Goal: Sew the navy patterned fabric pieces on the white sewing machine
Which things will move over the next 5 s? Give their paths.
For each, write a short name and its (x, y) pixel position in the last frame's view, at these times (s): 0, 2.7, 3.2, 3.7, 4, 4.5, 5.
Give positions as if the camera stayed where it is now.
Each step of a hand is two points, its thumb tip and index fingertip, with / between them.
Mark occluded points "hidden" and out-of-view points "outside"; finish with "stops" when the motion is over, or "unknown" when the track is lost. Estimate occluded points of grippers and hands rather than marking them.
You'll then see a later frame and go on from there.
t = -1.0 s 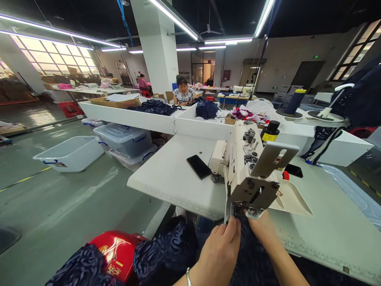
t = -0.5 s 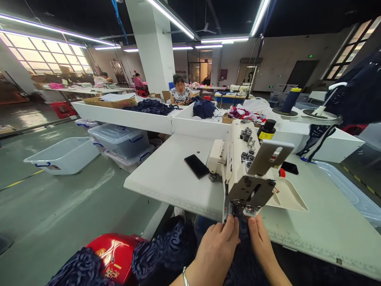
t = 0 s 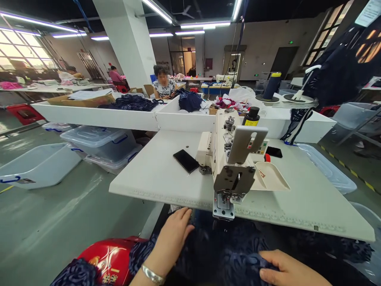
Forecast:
navy patterned fabric piece: (220, 253) (184, 241) (170, 246) (157, 245) hidden hidden hidden
navy patterned fabric piece: hidden hidden hidden (221, 249) (238, 260) (234, 261) (235, 249)
left hand: (196, 229)/(200, 218) (147, 234)/(159, 208) (163, 278)/(166, 242) (190, 242)/(190, 230) (230, 249)/(222, 252) (232, 249)/(226, 255) (220, 230)/(232, 220)

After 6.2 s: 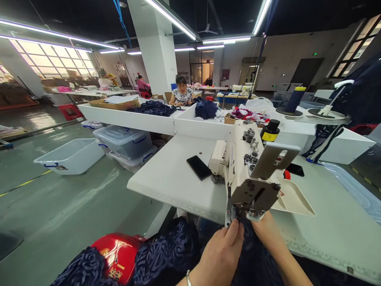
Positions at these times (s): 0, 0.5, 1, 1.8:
navy patterned fabric piece: (253, 258) (249, 270) (253, 281) (240, 257)
left hand: (237, 241)/(242, 227) (238, 265)/(248, 270) outside/(254, 265) (222, 221)/(230, 215)

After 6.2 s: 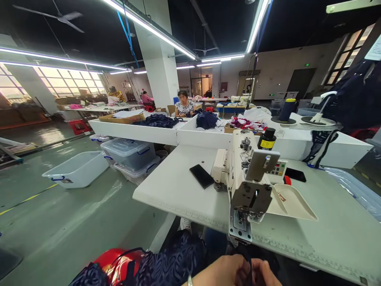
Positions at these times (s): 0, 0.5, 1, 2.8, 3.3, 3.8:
navy patterned fabric piece: (249, 269) (253, 269) (265, 271) (249, 237) (215, 261) (247, 275)
left hand: outside/(248, 284) outside (258, 269)/(259, 257) (249, 240)/(242, 230) (213, 250)/(217, 244) (241, 268)/(236, 269)

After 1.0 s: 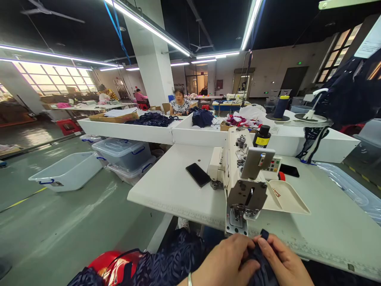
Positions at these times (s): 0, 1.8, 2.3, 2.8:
navy patterned fabric piece: (261, 266) (245, 234) (212, 259) (243, 271)
left hand: (253, 265)/(255, 252) (245, 237)/(239, 227) (210, 248)/(213, 242) (238, 265)/(232, 266)
right hand: (255, 236)/(256, 246) (248, 221)/(244, 212) unknown

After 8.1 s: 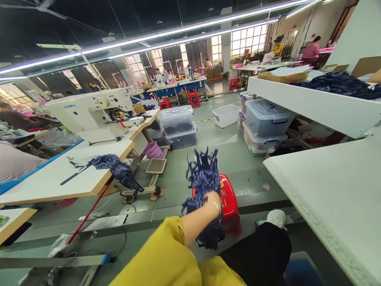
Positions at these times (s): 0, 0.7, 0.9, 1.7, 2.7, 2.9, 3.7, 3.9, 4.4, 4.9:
bundle of navy patterned fabric pieces: (205, 195) (262, 200) stops
left hand: (226, 200)/(222, 194) (241, 226)/(238, 218) (264, 243)/(261, 233) outside unknown

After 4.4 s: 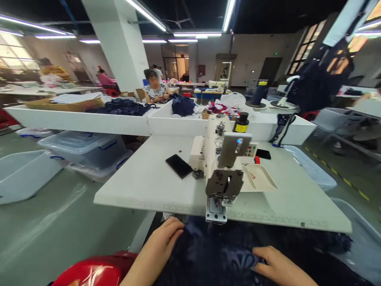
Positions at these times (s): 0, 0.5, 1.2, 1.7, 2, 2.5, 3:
navy patterned fabric piece: (217, 254) (231, 260) (234, 249) (231, 245) (232, 246) (224, 259) (184, 269)
left hand: (183, 230)/(186, 234) (221, 245)/(219, 236) (216, 231)/(223, 219) (217, 230)/(223, 215) (218, 230)/(223, 216) (216, 228)/(223, 215) (163, 252)/(171, 236)
right hand: (254, 263)/(257, 273) (234, 238)/(227, 232) (222, 197)/(217, 184) (223, 195)/(218, 187) (221, 194)/(220, 182) (224, 225)/(223, 223) (203, 271)/(193, 276)

